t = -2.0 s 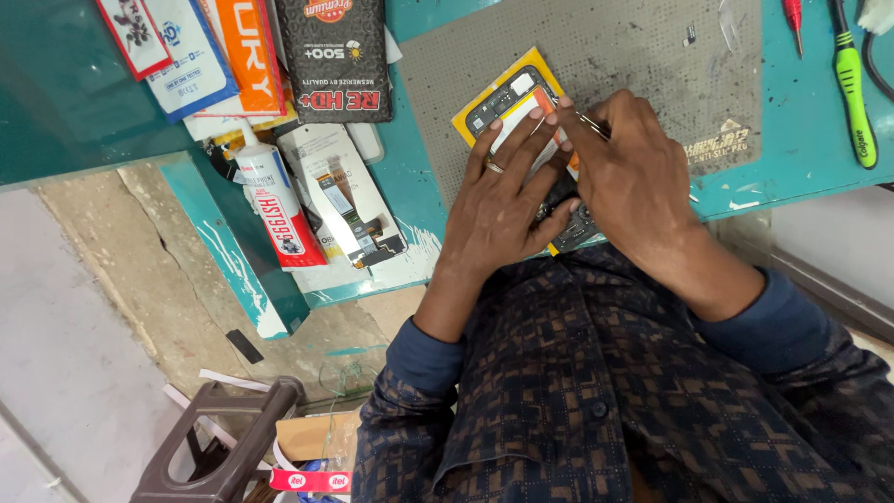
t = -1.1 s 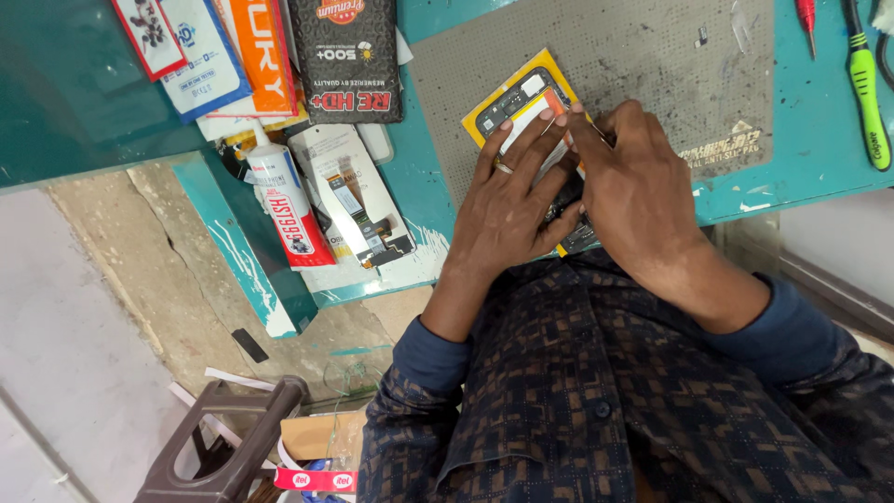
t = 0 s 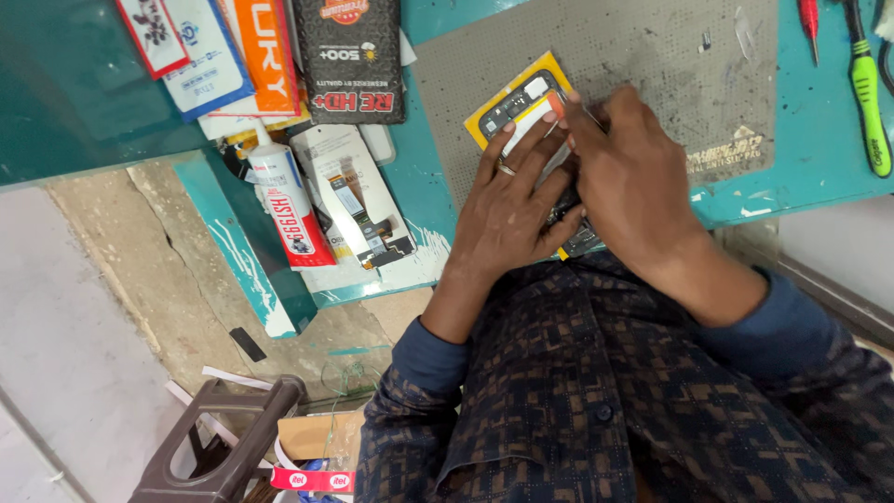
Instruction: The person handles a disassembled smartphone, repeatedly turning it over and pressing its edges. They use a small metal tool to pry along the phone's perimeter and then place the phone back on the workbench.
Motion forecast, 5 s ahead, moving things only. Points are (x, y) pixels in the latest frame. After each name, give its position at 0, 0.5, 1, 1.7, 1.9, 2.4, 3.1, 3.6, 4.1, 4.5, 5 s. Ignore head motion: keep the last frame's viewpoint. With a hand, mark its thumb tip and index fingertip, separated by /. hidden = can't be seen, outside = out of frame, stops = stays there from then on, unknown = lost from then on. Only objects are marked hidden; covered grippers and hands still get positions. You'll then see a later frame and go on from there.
metal tweezers: (596, 120) (592, 115) (618, 161) (609, 145) (634, 160) (635, 158) (623, 139) (612, 125) (609, 129) (601, 122) (604, 147)
right hand: (586, 151)/(571, 100) (581, 143)/(571, 92) (609, 184)/(588, 134) (634, 170)/(615, 135) (625, 176)/(595, 137) (625, 180)/(594, 139) (614, 161)/(582, 115) (602, 152)/(574, 103) (596, 153)/(569, 103) (588, 153)/(567, 98) (589, 176)/(578, 112)

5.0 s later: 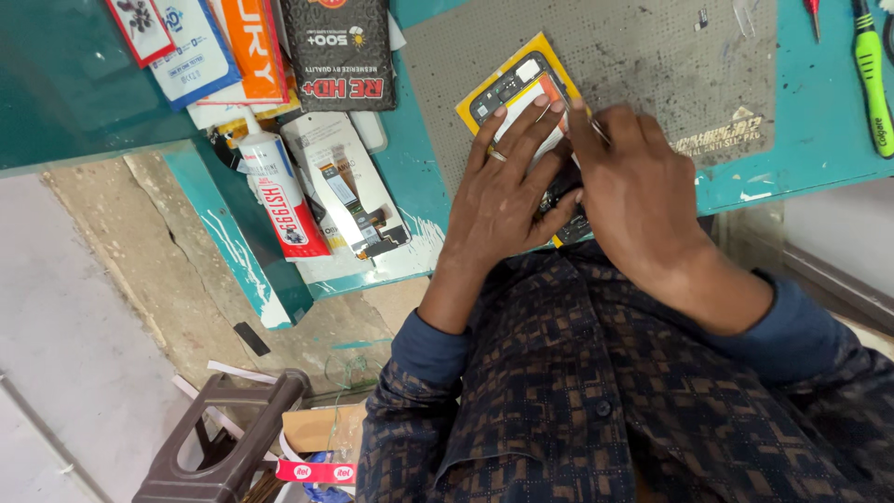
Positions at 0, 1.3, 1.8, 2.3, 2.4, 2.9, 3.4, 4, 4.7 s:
metal tweezers: (601, 131) (661, 158) (616, 149) (621, 159) (621, 155) (599, 122) (581, 98) (589, 113) (639, 151)
left hand: (576, 189)/(566, 149) (576, 186)/(567, 133) (579, 187)/(572, 131) (581, 187)/(573, 130) (581, 187)/(573, 129) (576, 191)/(567, 139) (573, 189)/(561, 144) (574, 188)/(564, 141) (573, 186)/(566, 130)
right hand: (585, 162)/(573, 96) (642, 164)/(629, 132) (617, 187)/(595, 146) (609, 185)/(591, 131) (607, 182)/(589, 128) (591, 158)/(575, 106) (582, 142)/(563, 88) (592, 159)/(574, 110) (639, 167)/(643, 127)

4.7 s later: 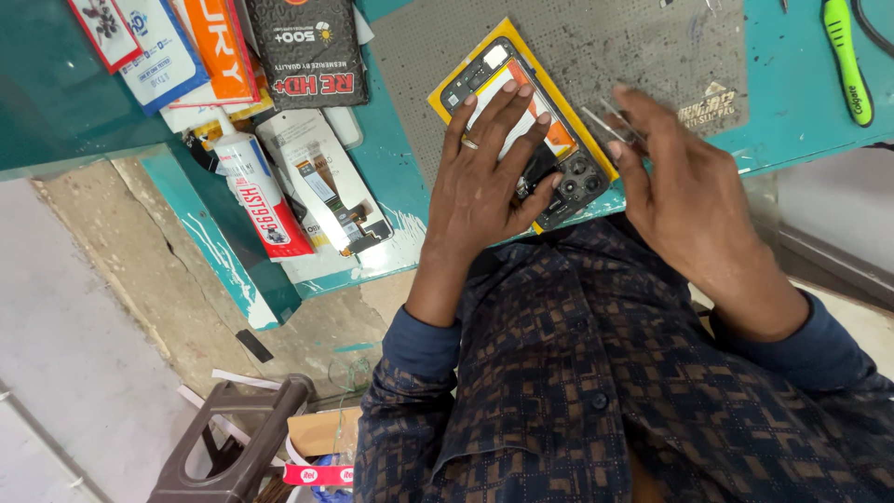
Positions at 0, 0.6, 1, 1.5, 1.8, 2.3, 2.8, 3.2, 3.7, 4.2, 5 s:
right hand: (620, 147)/(621, 105) (606, 167)/(583, 130) (608, 157)/(582, 124) stops

